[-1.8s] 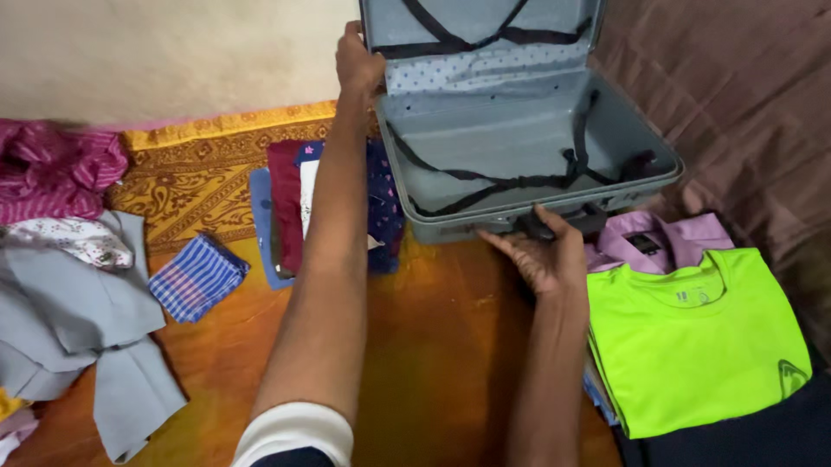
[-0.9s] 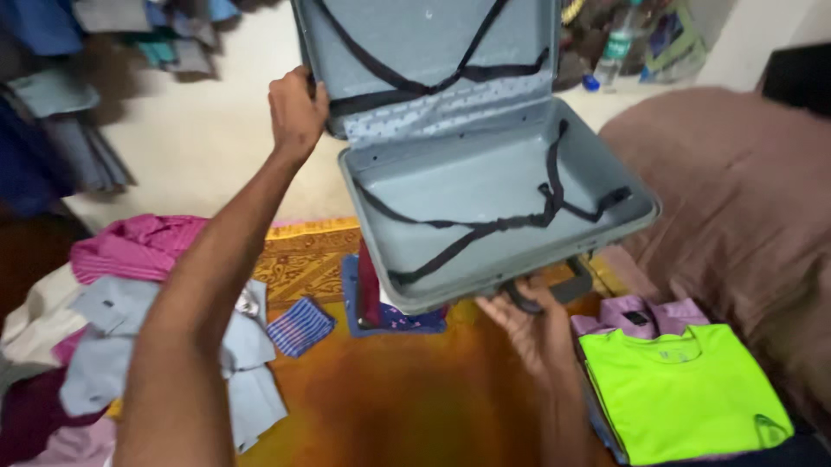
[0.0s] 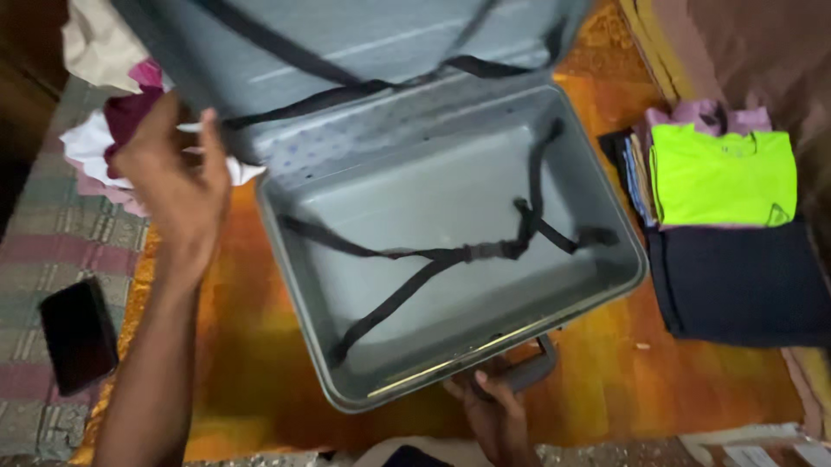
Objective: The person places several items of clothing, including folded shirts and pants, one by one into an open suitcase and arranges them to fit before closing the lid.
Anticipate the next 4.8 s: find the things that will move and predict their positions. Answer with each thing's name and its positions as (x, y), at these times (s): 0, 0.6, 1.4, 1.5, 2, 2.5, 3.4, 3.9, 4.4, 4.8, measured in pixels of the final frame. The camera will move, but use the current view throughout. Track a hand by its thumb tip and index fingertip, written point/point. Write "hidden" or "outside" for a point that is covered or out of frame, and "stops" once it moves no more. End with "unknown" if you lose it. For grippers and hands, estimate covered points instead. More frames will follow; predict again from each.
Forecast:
gray hard-shell suitcase: (415, 175) (303, 255) (307, 276) (303, 273) (293, 268) stops
left hand: (201, 110)/(203, 103) (149, 390)/(131, 375) (173, 423)/(172, 420) (147, 425)/(146, 450) (411, 303)/(395, 297) (431, 279)/(414, 275) (420, 241)/(424, 244) (334, 357)/(330, 345) (257, 465)/(253, 449) (257, 442)/(264, 413)
right hand: (482, 373)/(474, 336) (540, 341)/(528, 334) (525, 322)/(518, 314) (534, 312)/(524, 292) (560, 301)/(559, 280) (565, 276)/(565, 263) (451, 244)/(443, 231) (464, 170)/(487, 185) (446, 102)/(448, 103) (439, 167)/(429, 149)

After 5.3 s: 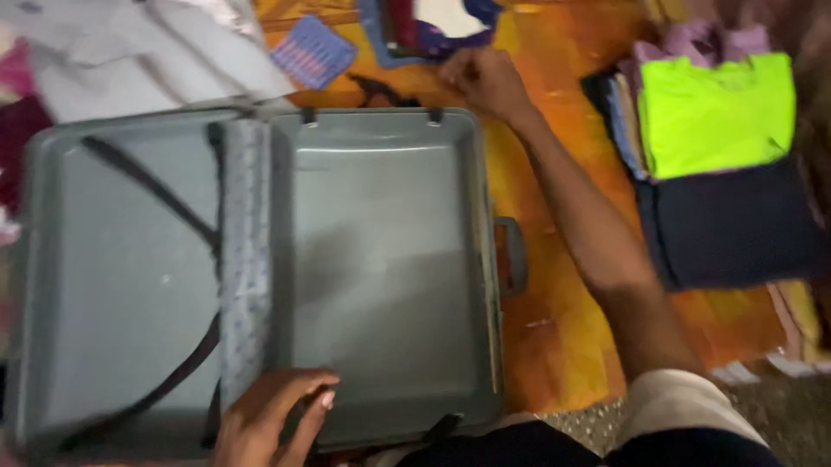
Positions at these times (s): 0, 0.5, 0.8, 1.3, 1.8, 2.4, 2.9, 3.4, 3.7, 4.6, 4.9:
folded navy pants: (734, 227) (734, 227) (734, 227) (734, 227) (735, 269) (756, 278) (814, 259) (486, 217) (444, 230) (500, 253) (560, 269)
left hand: (326, 395)/(329, 379) (413, 385)/(417, 367) (485, 412)/(510, 394) (506, 411)/(518, 396) (506, 415)/(519, 400) (507, 416)/(515, 397) (506, 398)/(530, 369) (273, 193)/(327, 157) (358, 265)/(345, 220) (468, 249)/(465, 242) (561, 263)/(533, 260)
right hand: (457, 77)/(452, 74) (600, 235)/(595, 234) (671, 341)/(663, 327) (744, 348)/(785, 362) (787, 319)/(781, 324) (810, 326)/(805, 317) outside (611, 289)/(625, 270) (510, 230)/(470, 206) (596, 222)/(557, 195) (640, 242)/(635, 203)

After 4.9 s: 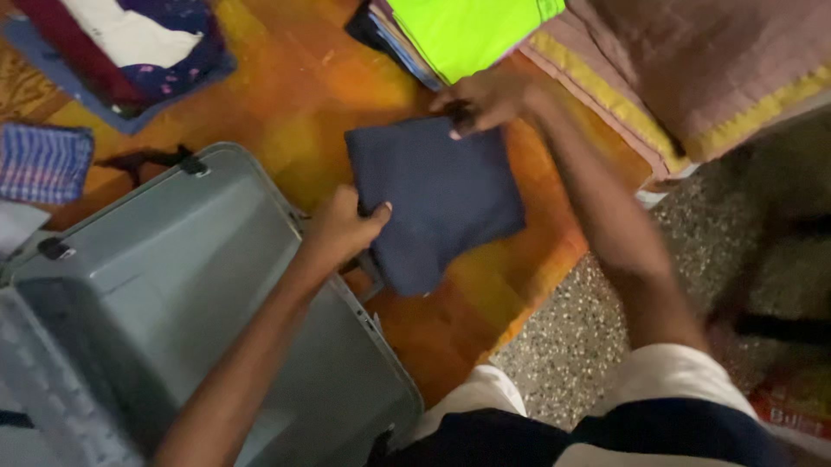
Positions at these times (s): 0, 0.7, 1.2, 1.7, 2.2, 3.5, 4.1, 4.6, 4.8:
folded navy pants: (435, 192) (469, 164) (493, 163) (480, 161) (484, 168) (435, 134) (173, 262) (177, 283) (185, 273)
left hand: (388, 209)/(370, 218) (435, 137)/(392, 115) (518, 210)/(525, 149) (530, 236)/(517, 152) (456, 169)/(449, 171) (317, 204)/(348, 177) (4, 299)/(92, 266) (75, 297)/(109, 286) (20, 311)/(110, 278)
right hand: (450, 142)/(427, 107) (441, 219)/(462, 171) (546, 202)/(554, 173) (524, 159)/(544, 147) (512, 171)/(529, 156) (428, 184)/(424, 151) (91, 343)/(108, 301) (77, 306)/(123, 283) (64, 312)/(106, 280)

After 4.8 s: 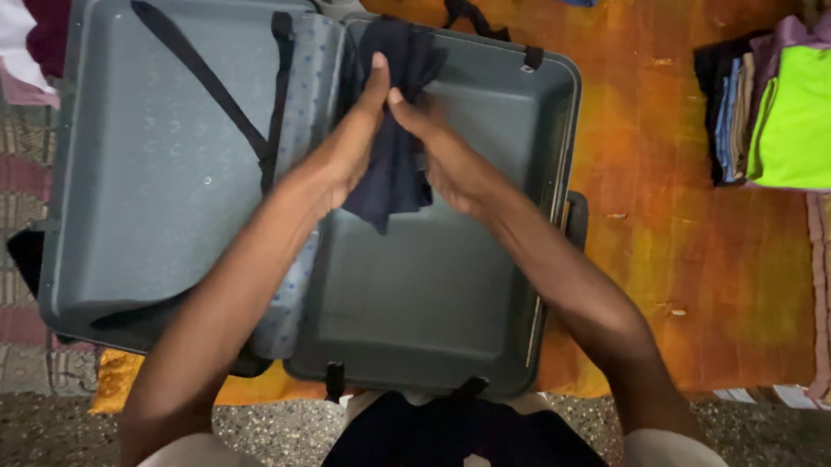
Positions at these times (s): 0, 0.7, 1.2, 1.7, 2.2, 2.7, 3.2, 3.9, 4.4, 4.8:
folded navy pants: (392, 127) (390, 127) (389, 126) (374, 117) stops
neon green T-shirt: (795, 119) (795, 119) (795, 119) (795, 119) (795, 119) (795, 119) outside outside outside outside
lilac collared shirt: (786, 36) (786, 36) (786, 36) (786, 36) (786, 36) (786, 36) (786, 36) (786, 36) (786, 36) outside
left hand: (377, 68)/(395, 92) (420, 187)/(407, 134) (429, 198)/(399, 130) (549, 172)/(566, 126) (753, 289)/(780, 269) (804, 225)/outside (809, 195)/outside (776, 354)/(791, 352) (824, 254)/outside outside
right hand: (405, 97)/(397, 91) (420, 130)/(451, 101) (398, 128)/(403, 75) (589, 182)/(604, 127) outside outside outside outside outside outside

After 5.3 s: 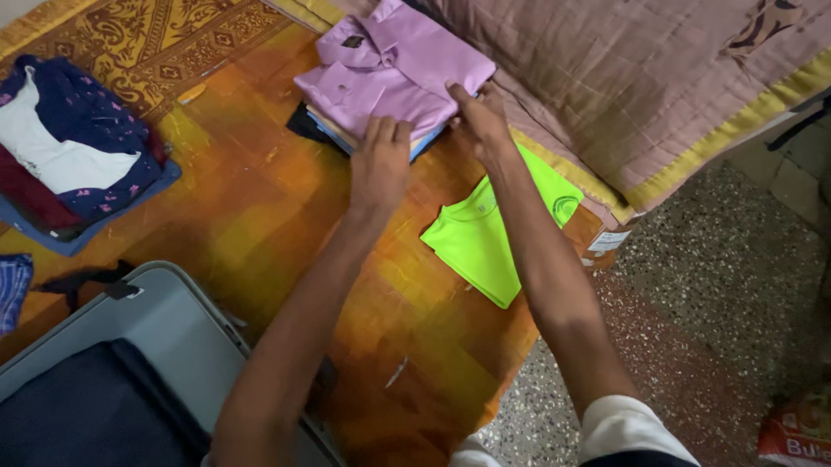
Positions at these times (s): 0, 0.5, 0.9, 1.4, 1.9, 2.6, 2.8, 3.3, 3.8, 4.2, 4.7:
lilac collared shirt: (393, 75) (498, 186) (497, 195) (430, 197) stops
stack of beige and blue shirts: (331, 130) (331, 130) (331, 130) (331, 130) (389, 90) (386, 86) (384, 84) (385, 81) (515, 191) (506, 191) (506, 191)
folded black pants: (304, 122) (304, 122) (304, 122) (304, 122) (304, 122) (304, 122) (304, 122) (304, 122) (304, 122) (304, 122) (388, 88)
left hand: (398, 143)/(404, 132) (522, 267)/(529, 256) (507, 282)/(511, 271) (416, 207)/(414, 191) (378, 149)/(379, 161) (376, 138)/(368, 147) (370, 135)/(361, 141) (376, 134)/(360, 135) (520, 257)/(510, 235) (455, 244)/(450, 238) (374, 140)/(356, 151)
right hand: (450, 84)/(460, 81) (555, 201)/(561, 194) (553, 210)/(554, 201) (551, 172)/(555, 159) (433, 101)/(434, 112) (423, 79)/(445, 84) (420, 74)/(429, 79) (413, 70)/(409, 72) (550, 187)/(538, 178) (560, 167)/(605, 133) (445, 76)/(482, 57)

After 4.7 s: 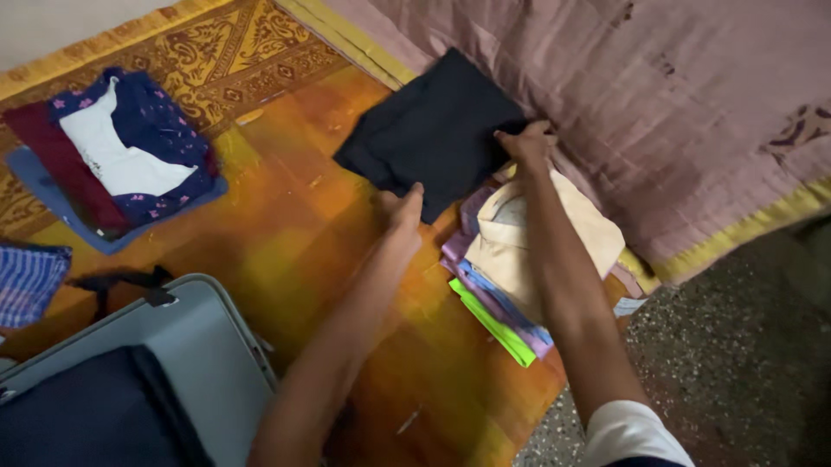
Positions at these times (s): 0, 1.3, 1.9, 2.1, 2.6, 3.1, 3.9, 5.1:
folded black pants: (435, 132) (295, 235) (286, 245) (290, 245) (291, 252) (278, 267) (153, 459) outside
left hand: (419, 185)/(398, 192) (300, 289)/(278, 246) (300, 234)/(302, 204) (332, 241)/(333, 205) (323, 285)/(311, 204) outside outside outside
right hand: (495, 131)/(533, 118) (343, 289)/(314, 242) (303, 329)/(269, 296) (271, 366)/(259, 336) (342, 268)/(361, 239) (291, 256)/(297, 241) outside/(154, 405) outside

